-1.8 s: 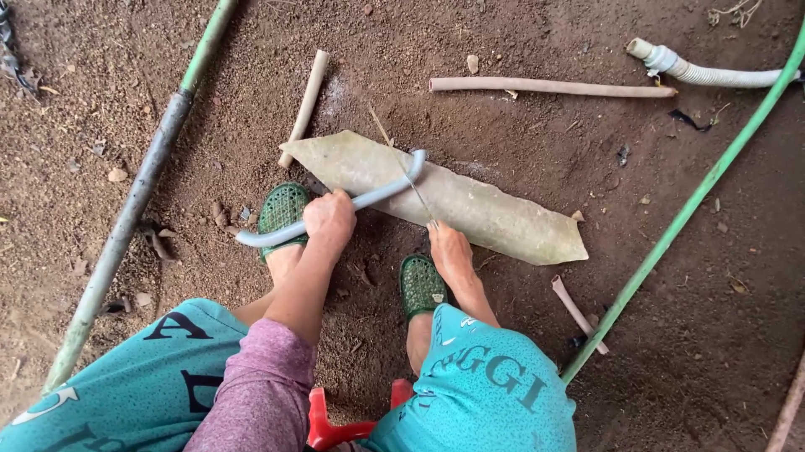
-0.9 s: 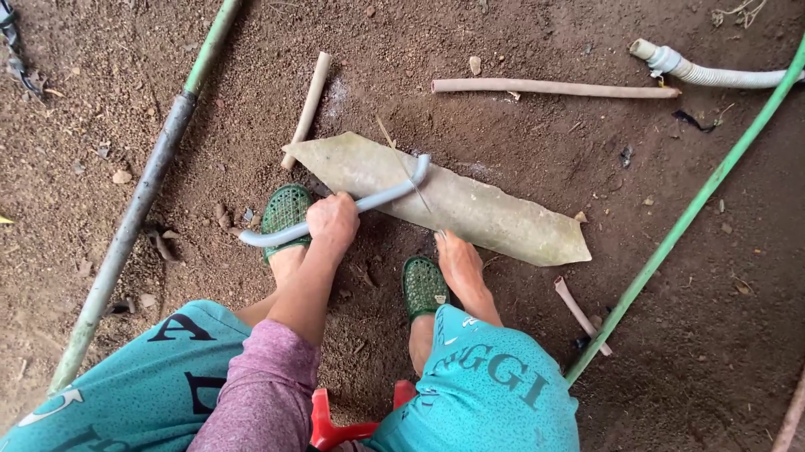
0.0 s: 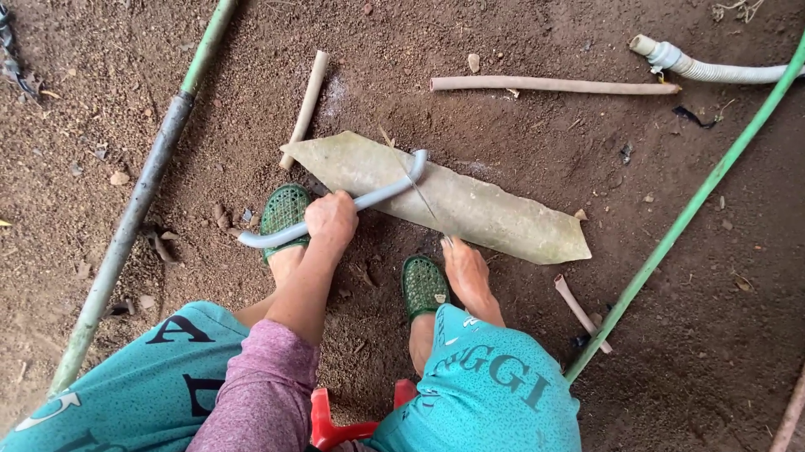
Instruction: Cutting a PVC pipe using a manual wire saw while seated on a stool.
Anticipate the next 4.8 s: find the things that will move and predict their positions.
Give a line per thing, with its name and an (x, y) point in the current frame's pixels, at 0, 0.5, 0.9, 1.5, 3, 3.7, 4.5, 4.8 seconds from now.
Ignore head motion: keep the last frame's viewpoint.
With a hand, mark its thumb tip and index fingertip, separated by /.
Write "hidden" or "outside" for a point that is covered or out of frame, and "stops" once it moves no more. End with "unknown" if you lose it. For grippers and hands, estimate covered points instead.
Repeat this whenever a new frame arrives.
thin metal saw blade: (415, 187) (416, 190) (410, 180) (409, 174) (418, 189) (416, 188) (413, 185) (404, 173)
right hand: (446, 241)/(447, 245) (444, 245)/(443, 249) (441, 237)/(442, 243) (440, 227)/(436, 236) (442, 247)/(445, 249) (445, 245)/(448, 246) (441, 242)/(442, 247) (429, 230)/(434, 228)

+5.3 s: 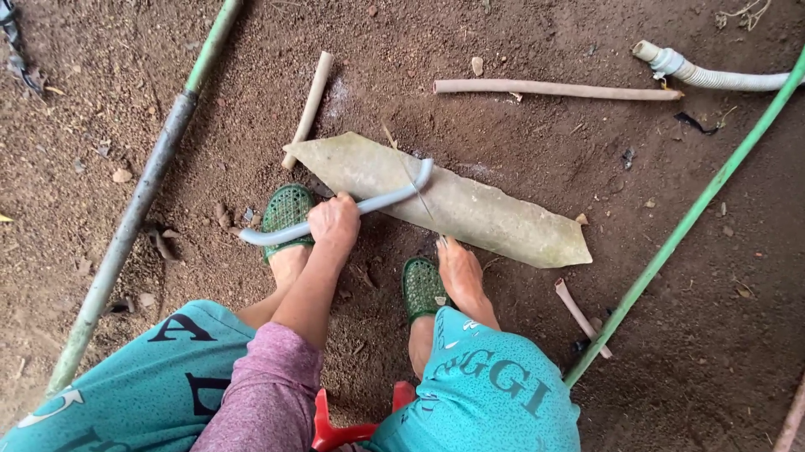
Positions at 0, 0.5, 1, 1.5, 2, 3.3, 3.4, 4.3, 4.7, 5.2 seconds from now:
right hand: (440, 242)/(445, 239) (443, 247)/(445, 247) (442, 234)/(438, 245) (438, 228)/(436, 233) (440, 233)/(438, 240) (451, 248)/(449, 255) (447, 245)/(445, 244) (440, 229)/(435, 239) stops

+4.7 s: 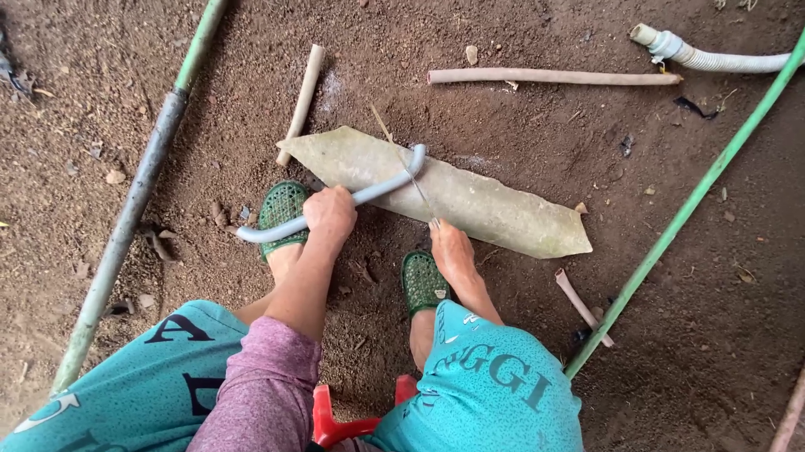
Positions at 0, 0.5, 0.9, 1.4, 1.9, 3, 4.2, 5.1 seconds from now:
thin metal saw blade: (405, 166) (407, 170) (407, 171) (413, 180) (409, 173) (403, 170) (416, 185) (408, 161)
right hand: (434, 225)/(433, 229) (434, 230)/(433, 234) (435, 233)/(434, 236) (443, 238)/(444, 241) (437, 232)/(436, 236) (439, 231)/(438, 238) (433, 223)/(436, 223) (430, 220)/(433, 227)

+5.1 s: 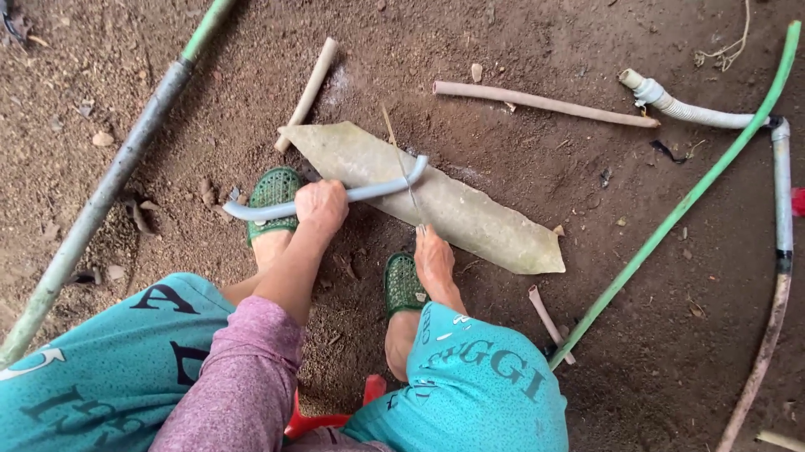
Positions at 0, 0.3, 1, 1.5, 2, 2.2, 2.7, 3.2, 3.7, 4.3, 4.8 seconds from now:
thin metal saw blade: (402, 168) (406, 180) (411, 193) (407, 179) (404, 174) (409, 192) (403, 176) (405, 179) (409, 188) (405, 177) (409, 184)
right hand: (418, 228)/(420, 235) (424, 238)/(423, 250) (424, 253)/(426, 262) (422, 239)/(422, 244) (418, 233)/(423, 232) (422, 251)/(428, 254) (418, 239)/(423, 238) (421, 238)/(423, 242) (425, 247)/(425, 252) (420, 240)/(419, 250) (423, 245)/(433, 243)

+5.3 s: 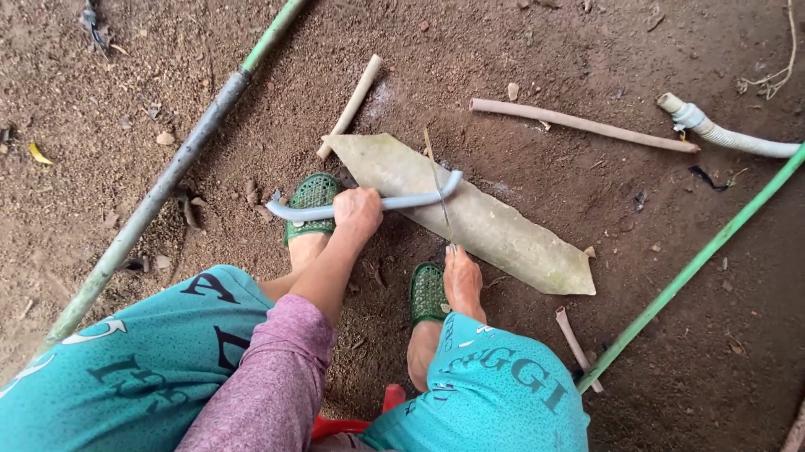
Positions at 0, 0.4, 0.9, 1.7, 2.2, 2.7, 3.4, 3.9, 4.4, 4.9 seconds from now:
bent gray PVC pipe: (367, 206) (373, 211) (366, 210) (354, 175) (350, 161) (370, 181) (357, 203) (356, 198) (356, 196) (358, 206)
thin metal saw blade: (439, 188) (443, 186) (440, 187) (460, 164) (459, 132) (453, 165) (429, 177) (434, 158) (445, 141) (423, 148)
left hand: (370, 207)/(368, 210) (382, 213)/(379, 211) (380, 218)/(372, 211) (397, 194)/(379, 176) (392, 167)/(369, 161) (398, 186)/(384, 181) (380, 212)/(368, 201) (378, 207)/(363, 199) (382, 202)/(365, 196) (379, 215)/(360, 208)
right hand: (452, 248)/(453, 249) (462, 250)/(457, 260) (455, 249)/(452, 263) (469, 241)/(456, 254) (481, 220)/(470, 239) (463, 237)/(459, 248) (447, 240)/(444, 251) (452, 226)/(445, 236) (454, 219)/(444, 230) (441, 218)/(436, 230)

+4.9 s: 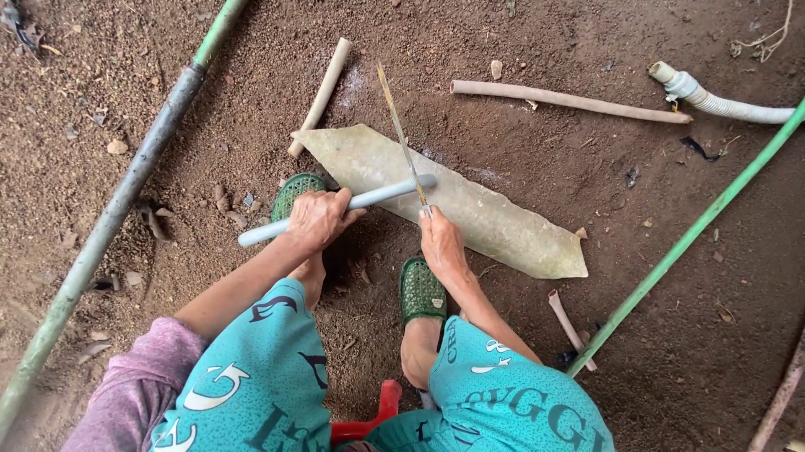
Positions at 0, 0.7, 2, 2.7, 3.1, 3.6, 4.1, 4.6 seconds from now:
bent gray PVC pipe: (337, 207) (338, 206) (337, 208) (333, 205) (343, 219) (351, 211) stops
thin metal saw blade: (402, 139) (399, 136) (399, 135) (405, 141) (426, 141) (418, 156) (406, 147) (405, 142)
left hand: (361, 215)/(339, 208) (359, 213)/(338, 207) (361, 215)/(338, 208) (359, 208)/(336, 203) (372, 220)/(350, 217) stops
right hand: (426, 214)/(422, 226) (425, 210)/(416, 217) (416, 211)/(415, 222) (423, 214)/(416, 224) (443, 217)/(433, 230) (435, 227)/(429, 238) (431, 216)/(423, 224) (431, 212)/(425, 219)

